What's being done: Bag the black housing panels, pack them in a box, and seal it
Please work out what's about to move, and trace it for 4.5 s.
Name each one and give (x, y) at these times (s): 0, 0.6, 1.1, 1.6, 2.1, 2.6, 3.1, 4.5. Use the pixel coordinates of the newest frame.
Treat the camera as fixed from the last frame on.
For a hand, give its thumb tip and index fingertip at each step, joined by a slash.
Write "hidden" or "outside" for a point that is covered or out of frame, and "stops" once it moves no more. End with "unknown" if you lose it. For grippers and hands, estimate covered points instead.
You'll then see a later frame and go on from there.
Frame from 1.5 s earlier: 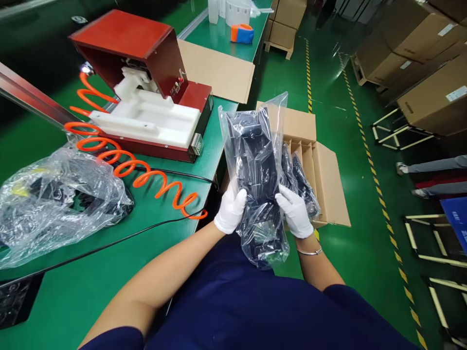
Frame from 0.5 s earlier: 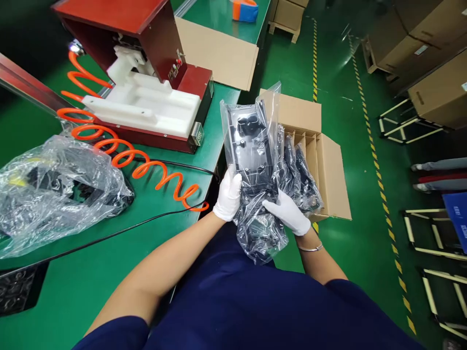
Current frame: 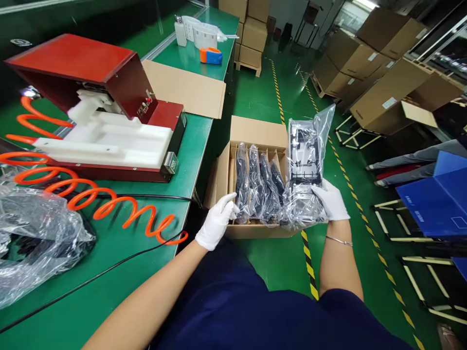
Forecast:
black housing panel in clear bag: (305, 170) (295, 178) (301, 185) (296, 184) (308, 186) (307, 185) (306, 181) (291, 176)
left hand: (233, 202)/(236, 195) (239, 206)/(240, 202) (242, 209)/(242, 204) (242, 208)/(242, 204) (242, 209)/(242, 205) stops
right hand: (311, 186)/(310, 176) (306, 188)/(301, 184) (307, 196)/(307, 192) (306, 197)/(304, 192) (308, 209)/(310, 197) (308, 208)/(310, 196) (309, 207)/(312, 195) (293, 196)/(293, 193)

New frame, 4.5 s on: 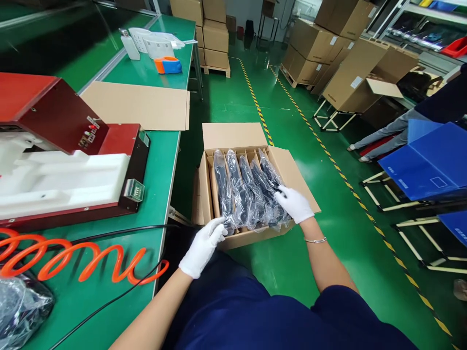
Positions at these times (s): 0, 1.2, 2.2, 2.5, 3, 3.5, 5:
black housing panel in clear bag: (263, 189) (267, 179) (262, 184) (264, 185) (246, 188) stops
black housing panel in clear bag: (250, 190) (250, 190) (250, 190) (250, 190) (250, 190) (257, 189) (258, 173)
right hand: (276, 195)/(277, 191) (281, 204)/(283, 192) (282, 204)/(281, 192) (283, 201)/(280, 192) (269, 192)/(271, 182) (266, 201)/(266, 189) (271, 200)/(273, 183)

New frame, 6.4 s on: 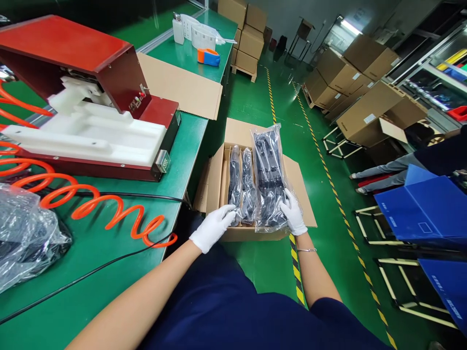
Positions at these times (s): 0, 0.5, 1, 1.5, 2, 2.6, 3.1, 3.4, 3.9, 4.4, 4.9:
black housing panel in clear bag: (269, 179) (263, 189) (266, 187) stops
black housing panel in clear bag: (248, 186) (248, 186) (248, 183) (262, 168) (264, 167) (261, 172) (253, 187) (252, 187) (257, 185) stops
black housing panel in clear bag: (235, 183) (235, 183) (235, 183) (235, 183) (235, 183) (235, 183) (235, 183) (235, 183) (235, 183) (232, 178) (250, 173)
left hand: (234, 213)/(236, 209) (235, 213)/(238, 209) (232, 211)/(236, 207) (233, 212)/(238, 210) (234, 213)/(237, 210) (233, 212)/(237, 209) (233, 212)/(236, 208) (234, 212)/(237, 209) (234, 212)/(238, 208) (233, 212)/(238, 208) (232, 208)/(225, 193)
right hand: (280, 202)/(283, 189) (268, 192)/(270, 183) (254, 199)/(256, 189) (272, 195)/(275, 182) (273, 198)/(276, 183) (271, 198)/(274, 184) (262, 202)/(264, 192) (257, 199)/(260, 190) (230, 204)/(234, 199) (235, 196)/(239, 191) (257, 201)/(262, 186)

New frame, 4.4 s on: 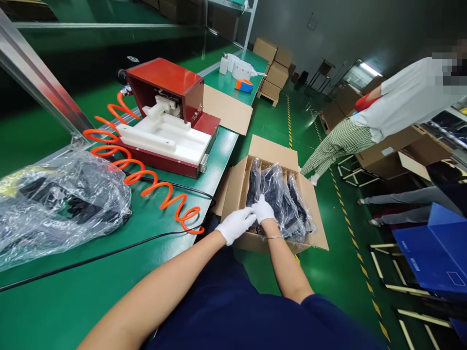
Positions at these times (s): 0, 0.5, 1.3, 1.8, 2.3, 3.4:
black housing panel in clear bag: (254, 187) (274, 183) (274, 181) (267, 184) (270, 178) (267, 187)
left hand: (255, 216)/(259, 214) (255, 212)/(248, 199) (259, 220)/(261, 209) (257, 221)/(259, 209) (268, 202)/(264, 197) (260, 201)/(252, 194)
right hand: (254, 204)/(258, 200) (278, 210)/(282, 198) (274, 212)/(279, 199) (271, 211)/(273, 197) (261, 218)/(269, 204) (272, 210)/(277, 197)

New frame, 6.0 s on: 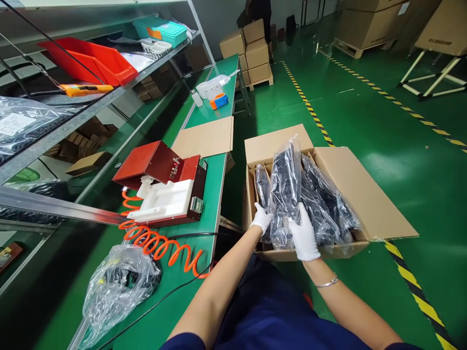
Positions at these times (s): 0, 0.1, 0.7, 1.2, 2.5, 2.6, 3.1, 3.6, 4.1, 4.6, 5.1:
black housing panel in clear bag: (299, 203) (299, 203) (299, 203) (299, 203) (305, 191) (307, 186) (282, 205) (279, 206) (278, 209) (280, 214) (275, 217)
black housing panel in clear bag: (286, 193) (286, 190) (260, 189) (259, 194) (278, 201) (278, 201) hidden hidden hidden hidden hidden
left hand: (278, 211)/(260, 197) (274, 204)/(260, 194) (268, 202)/(262, 195) (266, 205)/(262, 199) (284, 200)/(278, 200) (285, 204)/(276, 197) (277, 190)/(273, 187) (279, 202)/(269, 191) (278, 211)/(268, 197) (285, 230)/(271, 209) (283, 237)/(267, 210)
right hand: (290, 219)/(299, 204) (290, 221)/(297, 201) (276, 234)/(262, 224) (273, 240)/(260, 233) (317, 205)/(317, 196) (318, 205)/(318, 197) (286, 248)/(276, 249) (295, 258)/(286, 249) (323, 207)/(324, 192) (276, 177)/(282, 161) (280, 175)/(276, 161)

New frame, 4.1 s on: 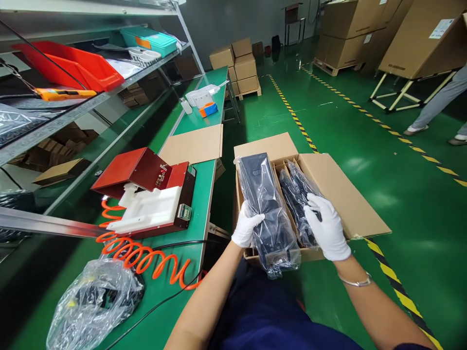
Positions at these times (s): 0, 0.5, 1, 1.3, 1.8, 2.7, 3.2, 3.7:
black housing panel in clear bag: (266, 212) (268, 217) (262, 221) (262, 224) (255, 244) (223, 220) stops
left hand: (266, 214)/(256, 201) (273, 232)/(259, 213) (270, 238)/(256, 213) (265, 241)/(254, 212) (246, 242)/(248, 222) (249, 239)/(236, 210) (243, 240)/(234, 213) (227, 240)/(217, 210)
right hand: (307, 208)/(307, 195) (262, 181)/(268, 166) (266, 179)/(262, 166) (271, 179)/(264, 167) (238, 216)/(239, 180) (203, 212)/(212, 198) (202, 195)/(213, 171) (229, 211)/(228, 186)

